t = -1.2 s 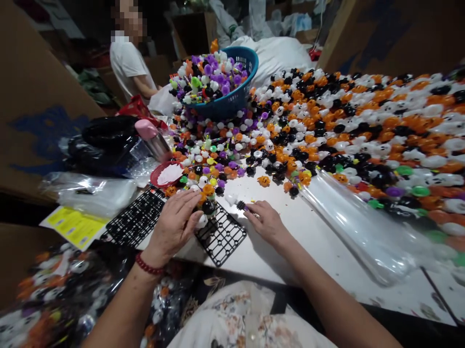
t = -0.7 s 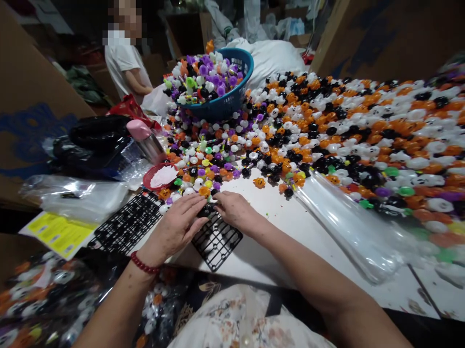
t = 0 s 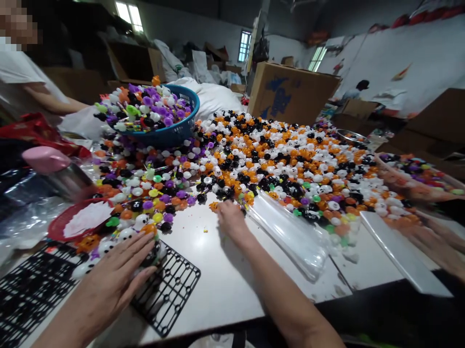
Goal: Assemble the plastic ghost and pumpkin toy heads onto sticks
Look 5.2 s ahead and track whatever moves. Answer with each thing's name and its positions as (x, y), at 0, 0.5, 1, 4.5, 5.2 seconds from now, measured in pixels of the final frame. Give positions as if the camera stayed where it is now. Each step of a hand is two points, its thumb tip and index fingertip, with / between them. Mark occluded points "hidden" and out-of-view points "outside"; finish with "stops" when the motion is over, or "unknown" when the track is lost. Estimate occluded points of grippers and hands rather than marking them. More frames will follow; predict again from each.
orange pumpkin toy on a stick: hidden hidden (182, 233) (154, 227) (154, 227)
black toy head: hidden hidden hidden (194, 282) (200, 275)
left hand: (151, 272)/(159, 242) (153, 271)/(161, 243) (151, 272)/(160, 241) (208, 287)/(207, 267) (194, 275)/(201, 268)
right hand: (216, 210)/(215, 209) (229, 203)/(229, 202) (171, 251)/(172, 248) unknown

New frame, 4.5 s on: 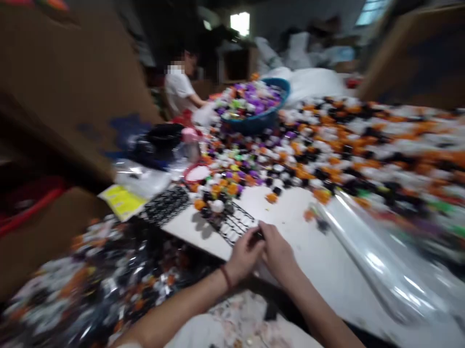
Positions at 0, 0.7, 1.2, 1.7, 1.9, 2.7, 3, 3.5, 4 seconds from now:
black toy head: (258, 235) (262, 233) (262, 236) (258, 249) (249, 250) (253, 247) (255, 250) (260, 248) (259, 249)
stick with orange collar and yellow tip: hidden (281, 238) (286, 237) (273, 235) (266, 235) (264, 251) (265, 255) (272, 256) (273, 260)
left hand: (268, 243)/(269, 231) (259, 230)/(264, 230) (259, 226)/(263, 234) (262, 237)/(260, 243) (253, 234)/(255, 244) (252, 228)/(257, 241) (257, 228)/(256, 244) (261, 231)/(260, 246) (261, 230)/(258, 247)

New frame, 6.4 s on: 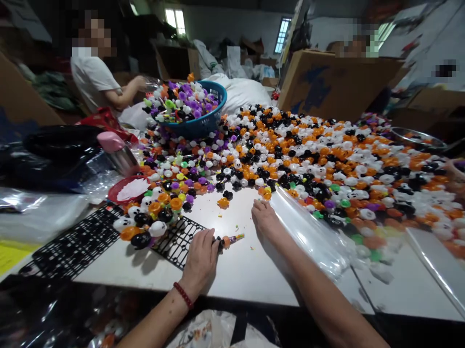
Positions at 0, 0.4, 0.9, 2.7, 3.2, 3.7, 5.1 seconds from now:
orange pumpkin head: (223, 203) (223, 203) (225, 202) (255, 216) (252, 224) stops
stick with orange collar and green tip: (255, 210) (248, 212) (240, 214) (260, 218) (255, 226) stops
black toy head: hidden hidden hidden (242, 197) (222, 206) (227, 225) (237, 229)
stick with black collar and green tip: (265, 220) (265, 220) (265, 220) hidden (247, 198) (240, 226) (248, 230)
left hand: (217, 239)/(216, 232) (202, 248)/(202, 233) (228, 202)/(228, 199) (247, 199)/(246, 195) (226, 196)/(227, 202) (232, 214)/(228, 222) (241, 212)/(238, 226)
right hand: (256, 214)/(249, 209) (242, 195)/(240, 190) (238, 217)/(236, 206) (259, 220)/(256, 214) (253, 208)/(250, 208) (247, 229)/(238, 222) (250, 231)/(245, 233)

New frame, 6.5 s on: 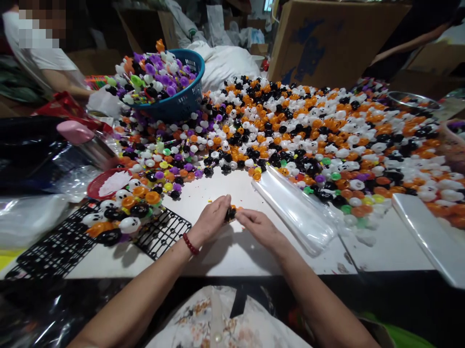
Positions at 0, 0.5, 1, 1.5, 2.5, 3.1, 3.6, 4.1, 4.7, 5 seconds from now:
black toy head: (229, 214) (225, 213) (226, 218) (226, 218) (225, 227) (229, 231) (227, 224) (225, 218) (225, 228) (221, 222)
stick with black collar and green tip: (235, 215) (238, 210) (238, 218) (241, 220) (235, 229) (235, 234) (237, 226) (238, 219) (239, 222) (240, 223)
left hand: (231, 197)/(230, 212) (229, 197)/(231, 205) (236, 220)/(241, 220) (240, 215)/(233, 223) (222, 203)/(231, 223) (227, 210)/(231, 226) (232, 213)/(237, 229) (227, 202)/(230, 217) (235, 229)/(243, 226) (234, 221)/(235, 222)
right hand: (236, 216)/(233, 224) (245, 215)/(238, 203) (244, 220)/(237, 208) (239, 231)/(240, 206) (238, 232)/(233, 227) (236, 236)/(236, 234) (230, 240)/(234, 236) (232, 227)/(230, 218) unknown

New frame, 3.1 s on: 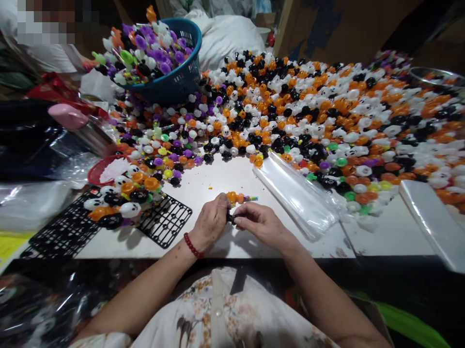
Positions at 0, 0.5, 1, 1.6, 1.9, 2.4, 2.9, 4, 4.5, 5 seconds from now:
black toy head: (228, 216) (226, 209) (224, 203) (224, 212) (220, 207) (209, 220) (208, 228) (215, 231) (216, 231) (219, 236)
stick with black collar and green tip: (234, 218) (236, 211) (237, 204) (238, 207) (238, 208) (230, 217) (218, 227) (228, 230) (225, 233) (226, 237)
left hand: (226, 195)/(230, 211) (230, 198)/(236, 214) (226, 187)/(229, 202) (234, 214)/(242, 211) (233, 206)/(234, 207) (211, 199)/(215, 213) (197, 200)/(215, 220) (209, 201)/(220, 225) (212, 205)/(222, 224) (220, 207)/(226, 230)
right hand: (235, 221)/(235, 219) (228, 224)/(233, 221) (231, 212)/(229, 203) unknown

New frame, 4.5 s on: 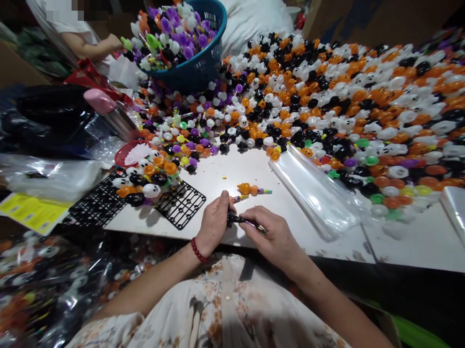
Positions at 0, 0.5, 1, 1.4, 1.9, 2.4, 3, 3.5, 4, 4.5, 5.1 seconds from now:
black toy head: (230, 217) (231, 221) (237, 220) (235, 212) (231, 201) (199, 211) (158, 223) (168, 199) (196, 183) stops
stick with black collar and green tip: (239, 219) (239, 224) (242, 226) (247, 225) (242, 202) (228, 208) (192, 214) (187, 193) (208, 183) stops
left hand: (228, 192)/(236, 212) (235, 195)/(239, 218) (242, 197)/(242, 218) (244, 197)/(242, 219) (231, 185)/(240, 198) (233, 205)/(235, 208) (206, 219)/(210, 210) (199, 198)/(198, 194) (212, 187)/(211, 183) (211, 178)/(211, 179) (221, 158)/(224, 154)
right hand: (246, 224)/(240, 221) (247, 228)/(242, 229) (249, 228)/(244, 229) (246, 225)/(243, 227) (247, 208)/(242, 194) (239, 209)/(242, 204) (226, 210)/(226, 199) (261, 192)/(257, 192) (254, 187)/(251, 185) (224, 141)/(226, 143) (223, 146)/(226, 146)

